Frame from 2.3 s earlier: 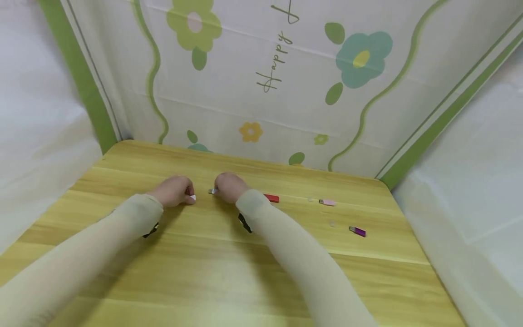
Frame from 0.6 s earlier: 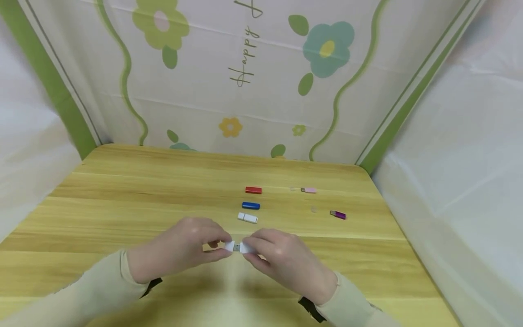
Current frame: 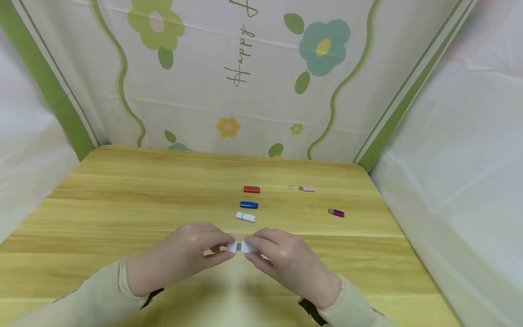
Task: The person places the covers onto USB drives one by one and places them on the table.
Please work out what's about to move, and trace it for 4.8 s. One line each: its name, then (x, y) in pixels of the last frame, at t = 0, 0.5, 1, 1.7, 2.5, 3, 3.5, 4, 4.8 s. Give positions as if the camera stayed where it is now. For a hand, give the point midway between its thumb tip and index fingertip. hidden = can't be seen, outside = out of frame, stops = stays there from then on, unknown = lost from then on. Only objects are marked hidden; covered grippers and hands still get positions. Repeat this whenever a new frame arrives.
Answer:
white USB drive: (247, 247) (246, 246) (244, 248) (238, 249) (232, 242) (227, 213) (224, 189) stops
white USB cap: (232, 247) (232, 246) (233, 247) (230, 249) (225, 242) (221, 213) (220, 189) (220, 185) hidden
left hand: (234, 254) (234, 252) (234, 255) (231, 257) (225, 249) (221, 220) (219, 193) (219, 187) (217, 186)
right hand: (243, 252) (242, 252) (239, 252) (233, 252) (230, 248) (225, 218) (223, 192) (221, 187) (226, 186)

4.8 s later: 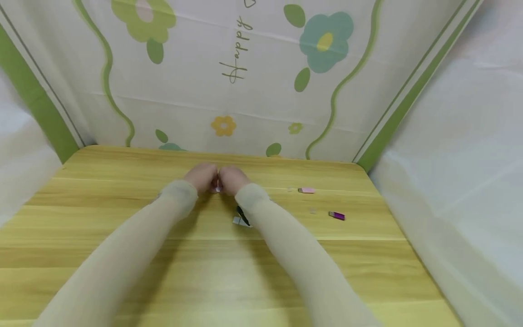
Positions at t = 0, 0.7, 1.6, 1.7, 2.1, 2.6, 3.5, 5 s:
pink USB drive: (306, 190) (306, 190) (306, 190) (306, 190) (305, 190) (305, 190) (301, 205) (238, 257)
clear USB cap: (289, 190) (289, 190) (289, 190) (289, 190) (290, 190) (291, 190) (266, 204) (221, 257)
left hand: (212, 188) (212, 190) (249, 183) (263, 184) (293, 189) (291, 193) (267, 210) (221, 260)
right hand: (222, 188) (223, 190) (294, 176) (303, 180) (309, 193) (309, 194) (306, 211) (240, 263)

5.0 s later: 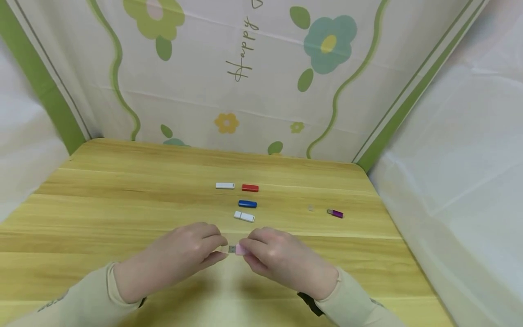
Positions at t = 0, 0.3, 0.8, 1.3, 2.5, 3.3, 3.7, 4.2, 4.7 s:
pink USB drive: (239, 250) (238, 249) (234, 248) (232, 245) (219, 196) (218, 197) (218, 198) (224, 200) (224, 200)
clear USB cap: (224, 249) (225, 249) (226, 249) (226, 247) (214, 196) hidden hidden (215, 200) (215, 200)
left hand: (224, 251) (223, 254) (224, 257) (229, 254) (214, 201) (214, 201) (214, 201) (223, 196) (258, 197)
right hand: (242, 255) (239, 254) (236, 253) (235, 249) (218, 201) (219, 201) (220, 202) (246, 188) (291, 189)

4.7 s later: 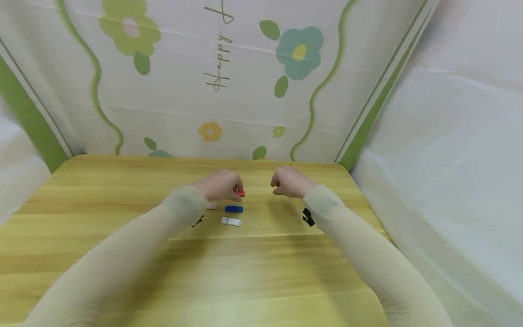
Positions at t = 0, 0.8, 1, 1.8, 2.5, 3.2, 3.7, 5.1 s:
purple USB drive: (320, 212) (320, 212) (319, 210) (319, 208) (315, 211) (282, 217) (253, 232) (220, 241)
clear USB cap: (296, 209) (296, 209) (296, 209) (291, 208) (287, 207) (243, 217) (223, 228) (207, 243)
left hand: (241, 200) (295, 206) (298, 206) (297, 209) (287, 210) (237, 223) (220, 233) (202, 246)
right hand: (273, 191) (317, 205) (320, 209) (320, 214) (318, 216) (281, 221) (250, 235) (216, 246)

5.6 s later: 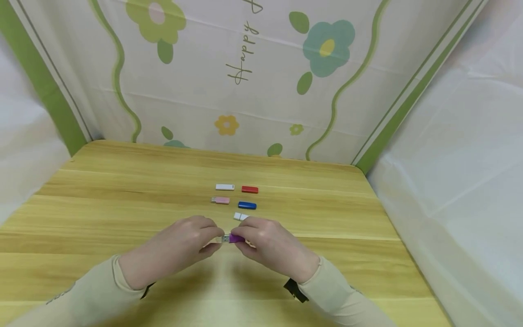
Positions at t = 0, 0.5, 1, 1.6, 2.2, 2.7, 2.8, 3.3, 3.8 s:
purple USB drive: (234, 238) (232, 239) (231, 239) (228, 243) (226, 246) (224, 245) (223, 243) (219, 223) (215, 212)
clear USB cap: (222, 239) (222, 239) (222, 239) (221, 243) (220, 246) (219, 245) (218, 243) (213, 223) (210, 212)
left hand: (220, 243) (220, 245) (218, 244) (217, 249) (216, 252) (215, 251) (214, 250) (208, 230) (206, 218)
right hand: (232, 243) (229, 245) (228, 245) (225, 248) (223, 250) (222, 249) (220, 249) (216, 227) (212, 217)

